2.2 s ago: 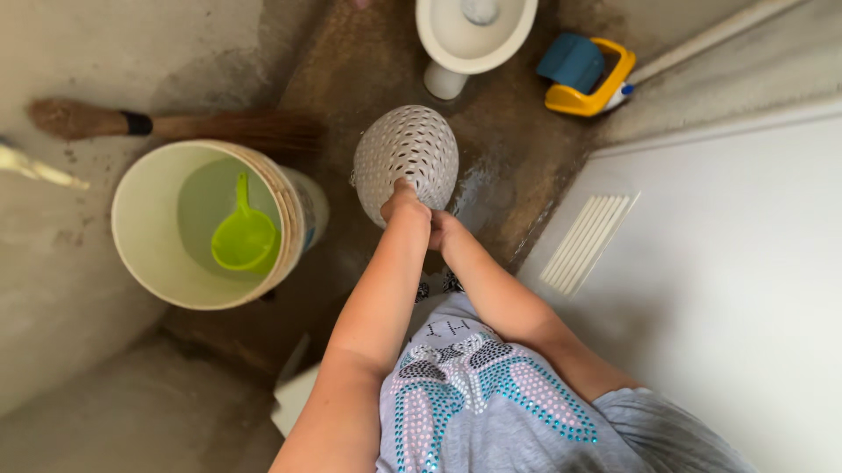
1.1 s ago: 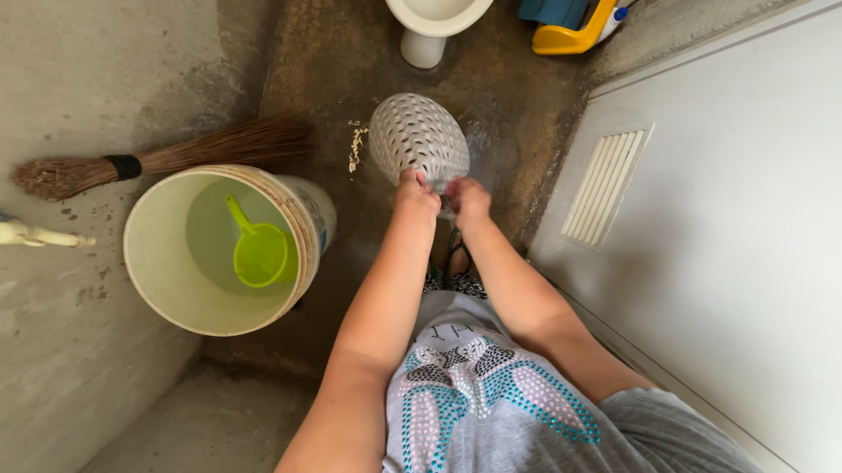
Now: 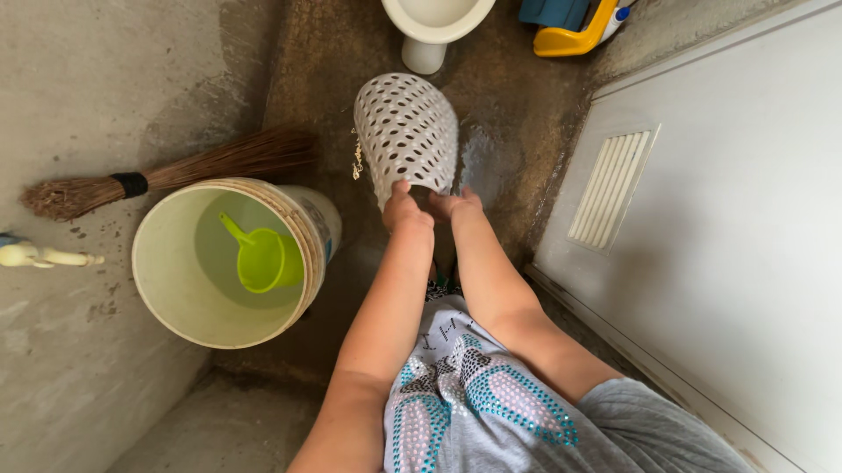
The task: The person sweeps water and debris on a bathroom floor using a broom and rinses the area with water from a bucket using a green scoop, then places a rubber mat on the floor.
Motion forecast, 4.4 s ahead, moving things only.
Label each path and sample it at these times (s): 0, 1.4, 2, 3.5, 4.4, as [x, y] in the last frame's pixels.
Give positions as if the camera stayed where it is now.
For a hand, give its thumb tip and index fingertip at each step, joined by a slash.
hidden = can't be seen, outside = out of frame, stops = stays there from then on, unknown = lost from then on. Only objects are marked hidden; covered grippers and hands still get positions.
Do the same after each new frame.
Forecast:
left hand: [400, 179]/[403, 188] [400, 243]/[381, 238] [373, 258]/[355, 248] [374, 250]/[359, 241] [368, 243]/[351, 235]
right hand: [462, 186]/[447, 186] [484, 239]/[482, 242] [503, 212]/[518, 201] [485, 218]/[488, 210] [473, 208]/[475, 201]

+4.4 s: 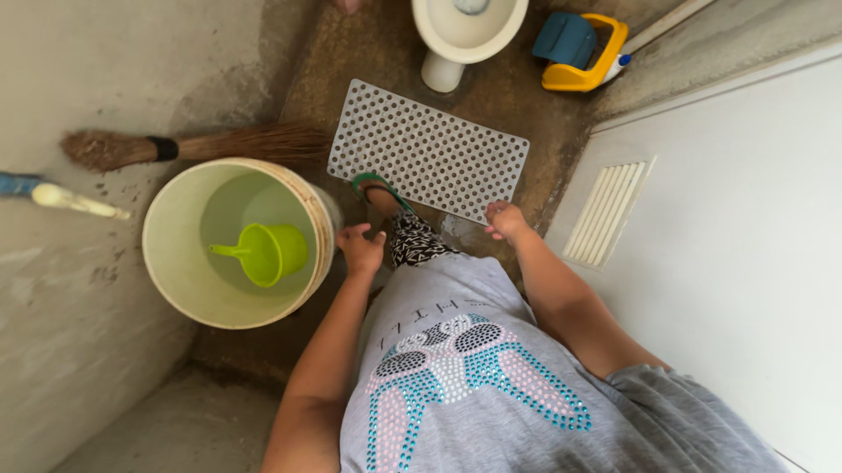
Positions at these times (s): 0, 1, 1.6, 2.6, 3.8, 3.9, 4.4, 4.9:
left hand: [383, 235]/[367, 225] [407, 229]/[394, 218] [413, 226]/[401, 214] [365, 240]/[348, 233] [368, 209]/[350, 203] [371, 213]/[353, 207] [383, 213]/[368, 207] [337, 244]/[346, 255]
right hand: [485, 212]/[486, 206] [511, 249]/[513, 245] [520, 256]/[523, 253] [470, 206]/[471, 200] [407, 182]/[407, 176] [415, 182]/[415, 176] [447, 190]/[448, 190] [353, 203]/[364, 202]

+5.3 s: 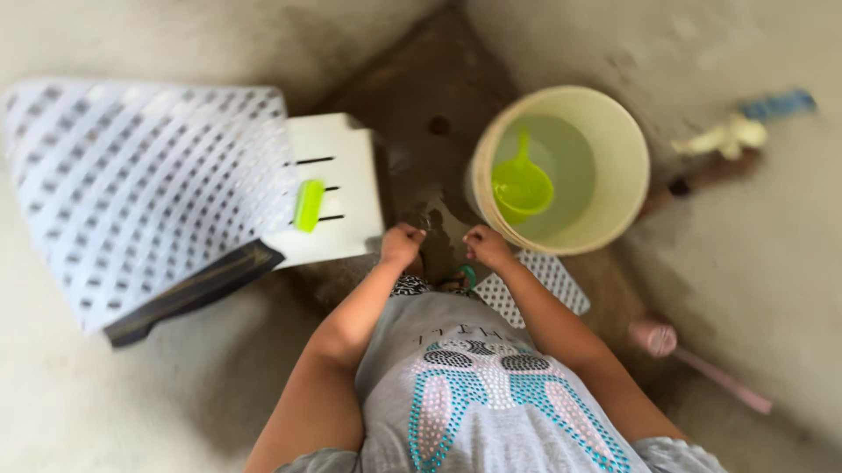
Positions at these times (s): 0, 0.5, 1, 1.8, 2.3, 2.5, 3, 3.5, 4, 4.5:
white plastic chair: [326, 187] [326, 187] [326, 187] [326, 187] [326, 187] [326, 187] [296, 170] [321, 166] [322, 166] [316, 160]
white perforated rubber mat: [151, 191] [151, 191] [151, 191] [151, 191] [151, 191] [151, 191] [151, 191] [190, 200] [223, 227] [230, 233]
black mat with gold lines: [195, 292] [195, 292] [195, 292] [195, 292] [195, 292] [195, 292] [204, 290] [204, 293] [240, 307] [243, 304]
left hand: [423, 232]/[415, 234] [355, 241]/[350, 245] [374, 243]/[372, 248] [285, 283]/[282, 286] [162, 312]/[157, 311] [192, 297]/[188, 309] [192, 297]/[184, 298] [182, 289]/[178, 295] [215, 309]/[199, 322] [213, 305]/[204, 315]
right hand: [467, 237]/[467, 240] [403, 218]/[407, 218] [419, 187]/[421, 189] [367, 215]/[369, 216] [345, 217]/[347, 217] [346, 233]/[352, 231] [366, 228]/[369, 231] [373, 197]/[372, 210] [379, 182]/[390, 197] [366, 188]/[380, 174]

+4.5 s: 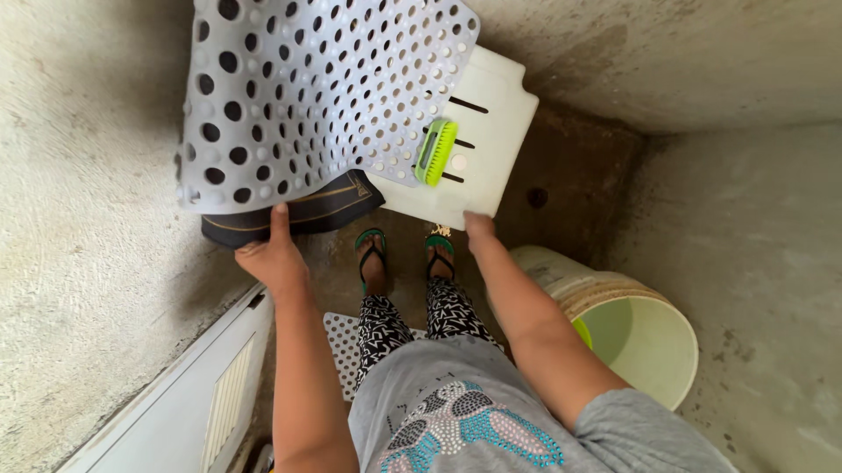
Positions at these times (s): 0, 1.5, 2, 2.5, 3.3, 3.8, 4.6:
green plastic water scoop: [581, 334] [581, 334] [563, 354] [557, 353] [609, 348] [609, 255] [582, 223]
green scrub brush: [435, 151] [465, 243] [491, 278] [479, 290] [452, 259] [471, 167] [463, 135]
white perforated rubber mat: [316, 99] [304, 37] stops
black mat with gold lines: [296, 214] [314, 208] stops
left hand: [282, 201]/[258, 194] [462, 251]/[457, 240] [492, 282]/[484, 270] [484, 295]/[475, 283] [461, 273]/[455, 250] [471, 191]/[468, 172] [492, 187]/[484, 156]
right hand: [469, 203]/[486, 200] [523, 313]/[538, 305] [547, 329]/[542, 318] [575, 365]/[583, 366] [595, 386]/[616, 389] [588, 303]/[616, 302] [565, 275]/[597, 271]

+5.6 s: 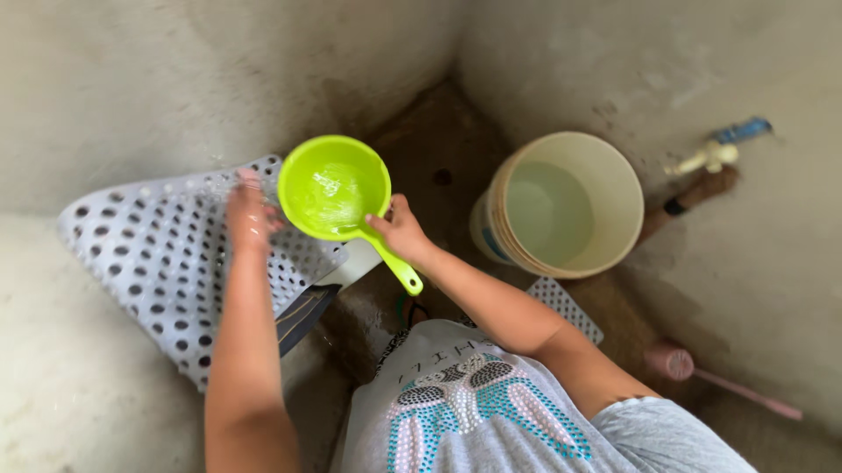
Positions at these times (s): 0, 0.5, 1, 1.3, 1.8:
green plastic water scoop: [334, 188] [402, 204] [390, 223] [435, 300] [450, 187]
left hand: [254, 179]/[265, 193] [400, 198]/[402, 179] [366, 253]/[350, 242] [401, 315]/[386, 319] [410, 331]/[398, 335]
right hand: [369, 218]/[382, 205] [428, 231]/[424, 235] [440, 257]/[430, 252] [472, 320]/[469, 308] [500, 207]/[492, 216]

